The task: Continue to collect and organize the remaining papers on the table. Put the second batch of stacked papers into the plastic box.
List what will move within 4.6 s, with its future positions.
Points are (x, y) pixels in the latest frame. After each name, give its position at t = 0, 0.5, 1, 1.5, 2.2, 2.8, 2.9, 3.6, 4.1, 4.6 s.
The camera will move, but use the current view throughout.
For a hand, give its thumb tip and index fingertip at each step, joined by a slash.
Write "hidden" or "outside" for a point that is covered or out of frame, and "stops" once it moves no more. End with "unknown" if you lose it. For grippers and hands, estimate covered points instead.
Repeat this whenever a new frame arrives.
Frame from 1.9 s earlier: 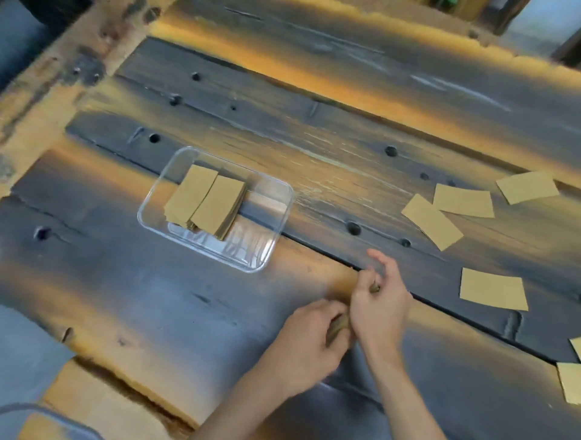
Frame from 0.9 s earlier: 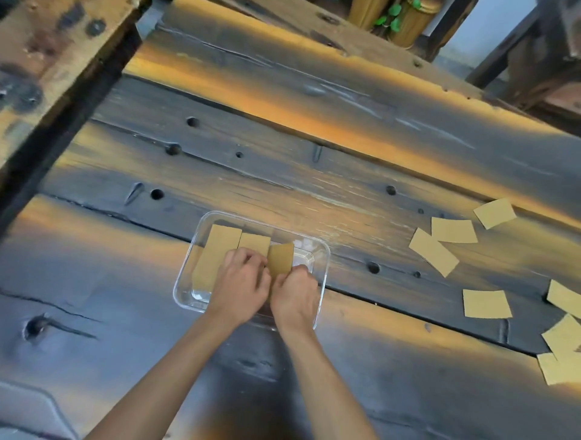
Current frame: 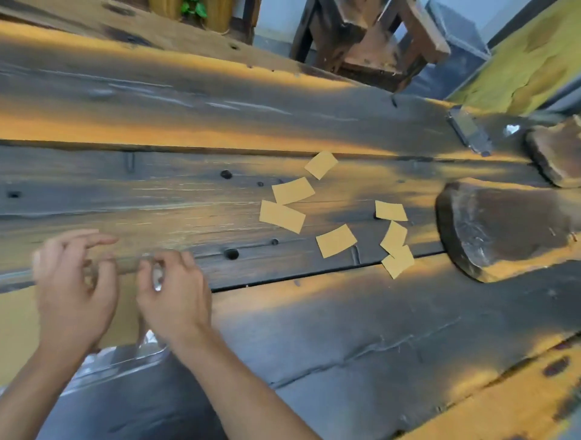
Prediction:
brown paper card: (398, 262) (398, 262) (382, 261) (394, 264) (361, 242) (316, 248) (309, 245) (329, 252) hidden hidden
brown paper card: (394, 238) (394, 238) (394, 238) (389, 239) (355, 234) hidden hidden hidden hidden hidden
brown paper card: (336, 240) (336, 240) (336, 240) (336, 240) (337, 240) (338, 240) (330, 243) (331, 275) (294, 295) (284, 308)
left hand: (102, 259)/(119, 233) (266, 233)/(245, 200) (371, 240)/(371, 231) (389, 250)/(382, 227) (353, 228)/(356, 230) (326, 248)/(317, 240) (318, 244)/(315, 234) (343, 260)/(341, 256) (292, 309)/(296, 280) (269, 298)/(272, 298)
right hand: (145, 264)/(155, 259) (370, 244)/(387, 236) (380, 255)/(400, 245) (392, 270)/(412, 256) (377, 251)/(365, 225) (345, 243)/(346, 210) (337, 249)/(342, 217) (353, 266)/(349, 243) (302, 294)/(296, 276) (304, 284)/(294, 292)

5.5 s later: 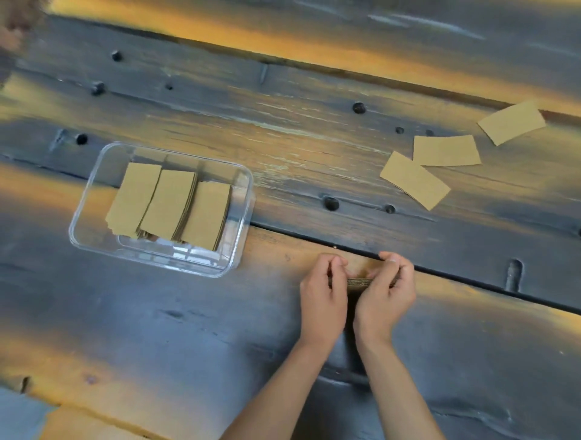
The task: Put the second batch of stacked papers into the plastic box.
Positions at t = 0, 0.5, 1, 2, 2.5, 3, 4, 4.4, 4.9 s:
brown paper card: (359, 283) (310, 252) (206, 209) (224, 202) (222, 202) (220, 207) (200, 207) stops
brown paper card: (415, 180) (415, 180) (415, 180) (415, 180) (415, 180) (415, 180) (415, 180) (415, 180) (433, 187)
brown paper card: (512, 122) (512, 122) (512, 122) (512, 122) (512, 122) (512, 122) (512, 122) (512, 122) (499, 125)
left hand: (334, 258)/(344, 267) (303, 260)/(297, 257) (177, 210)/(182, 202) (180, 208)/(148, 169) (124, 180)/(104, 171) (110, 199)/(125, 205) (58, 150)/(85, 158) (382, 141)/(355, 100) (438, 181)/(417, 137)
right hand: (397, 263)/(381, 257) (325, 194)/(310, 203) (188, 210)/(178, 212) (192, 209)/(225, 206) (183, 209)/(230, 197) (155, 226)/(228, 200) (169, 188)/(186, 176) (465, 188)/(480, 186) (517, 112)/(538, 99)

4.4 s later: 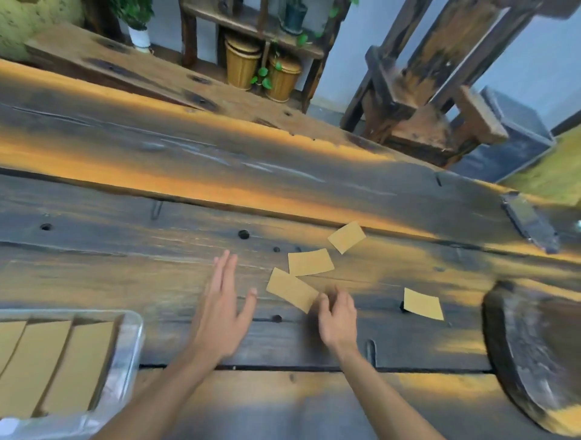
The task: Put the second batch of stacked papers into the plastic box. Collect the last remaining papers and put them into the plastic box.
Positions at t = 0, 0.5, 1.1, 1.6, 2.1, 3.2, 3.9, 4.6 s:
brown paper card: (292, 289) (307, 292) (282, 397) (246, 432) outside outside (250, 397) (271, 405)
brown paper card: (347, 237) (341, 237) (286, 334) (268, 395) (261, 432) hidden hidden hidden
left hand: (255, 285)/(233, 251) (308, 289)/(288, 255) (284, 341)/(278, 314) outside/(224, 399) outside outside (272, 394)/(268, 390) (249, 390)/(256, 387)
right hand: (324, 296)/(335, 289) (347, 232)/(356, 222) (297, 326)/(292, 310) (258, 427)/(287, 375) outside/(276, 421) outside outside/(279, 412) (297, 389)/(290, 380)

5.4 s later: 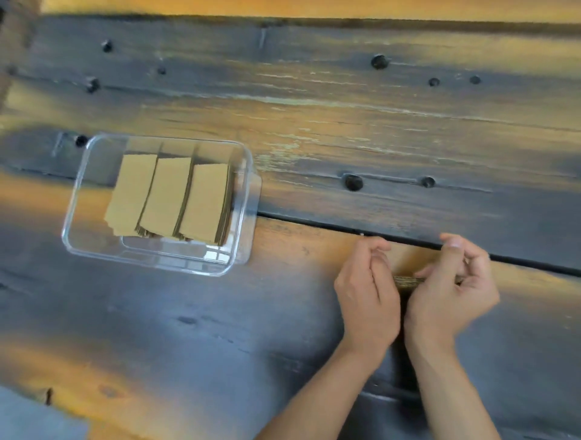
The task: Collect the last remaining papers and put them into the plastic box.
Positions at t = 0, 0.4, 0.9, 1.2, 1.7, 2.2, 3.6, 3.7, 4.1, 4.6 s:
brown paper card: (410, 282) (352, 292) (147, 213) (179, 193) (191, 182) (200, 181) hidden hidden (198, 194) (198, 194)
brown paper card: outside outside outside outside outside outside outside outside outside (429, 203)
left hand: (367, 253)/(387, 248) (351, 306)/(360, 278) (125, 222)/(132, 209) (162, 197)/(163, 194) (174, 210)/(154, 220) (176, 222)/(182, 206) (510, 150)/(499, 98) (524, 150)/(511, 98) outside (406, 197)/(413, 184)
right hand: (462, 241)/(446, 239) (406, 210)/(387, 212) (167, 204)/(147, 202) (182, 193)/(184, 194) (205, 198)/(192, 203) (201, 204)/(214, 207) outside outside outside (492, 176)/(492, 147)

